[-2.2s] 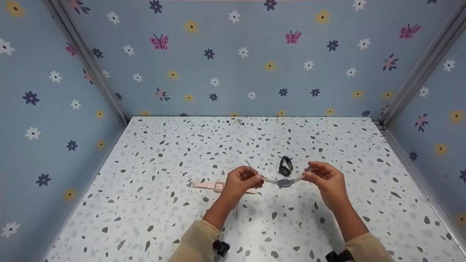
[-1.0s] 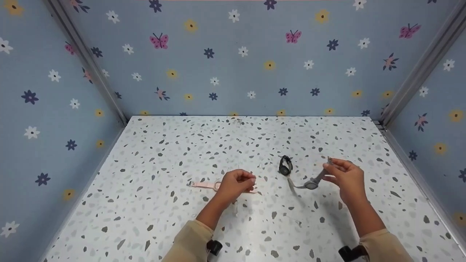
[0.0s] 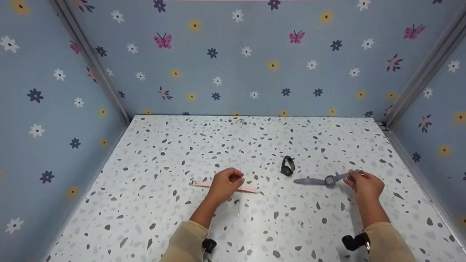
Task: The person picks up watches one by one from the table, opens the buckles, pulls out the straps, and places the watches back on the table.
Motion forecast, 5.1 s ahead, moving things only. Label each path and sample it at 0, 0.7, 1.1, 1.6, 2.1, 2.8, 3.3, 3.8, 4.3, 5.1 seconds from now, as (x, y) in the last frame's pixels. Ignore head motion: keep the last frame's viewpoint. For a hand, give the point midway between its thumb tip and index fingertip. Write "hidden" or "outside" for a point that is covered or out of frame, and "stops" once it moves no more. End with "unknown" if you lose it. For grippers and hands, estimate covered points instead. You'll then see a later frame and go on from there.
left hand: (239, 174) (223, 175) (221, 174) (223, 176) (235, 171) (263, 174) (278, 171) (285, 169) (283, 173) (279, 172)
right hand: (345, 166) (350, 172) (351, 177) (349, 172) (323, 167) (306, 171) (308, 170) (312, 165) (309, 167) (304, 167)

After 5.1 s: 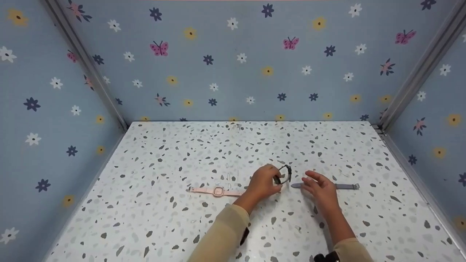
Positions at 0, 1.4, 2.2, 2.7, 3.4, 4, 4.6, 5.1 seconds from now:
black watch: (283, 175) (284, 169) (282, 182) stops
right hand: (301, 171) (287, 163) (282, 173) (282, 175) stops

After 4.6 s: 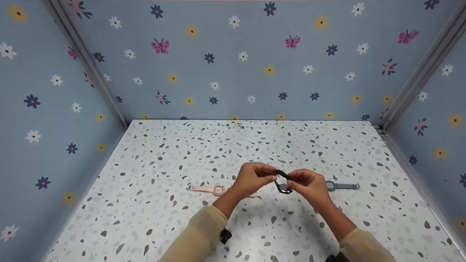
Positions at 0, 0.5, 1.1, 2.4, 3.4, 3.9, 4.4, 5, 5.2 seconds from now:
left hand: (271, 171) (271, 171) (269, 169) (266, 168) (269, 171) (269, 174) (269, 174) (269, 180) (268, 181)

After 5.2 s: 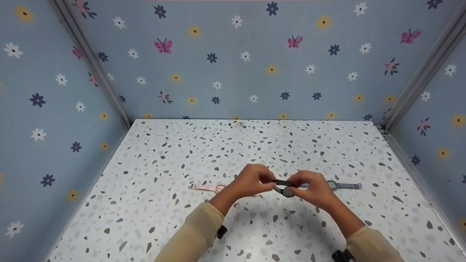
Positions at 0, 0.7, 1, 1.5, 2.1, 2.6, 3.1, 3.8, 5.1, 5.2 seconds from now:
left hand: (270, 180) (267, 180) (268, 180) (270, 181) (268, 178) (268, 179) (267, 178) (265, 171) stops

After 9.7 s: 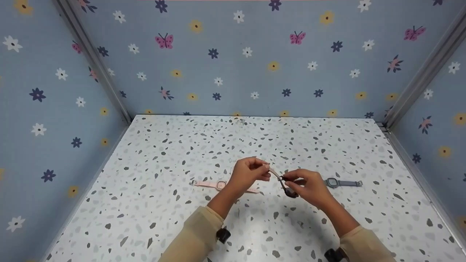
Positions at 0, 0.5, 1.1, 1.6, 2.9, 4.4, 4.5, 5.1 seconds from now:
left hand: (265, 163) (265, 162) (260, 160) (260, 158) (260, 157) (272, 179) stops

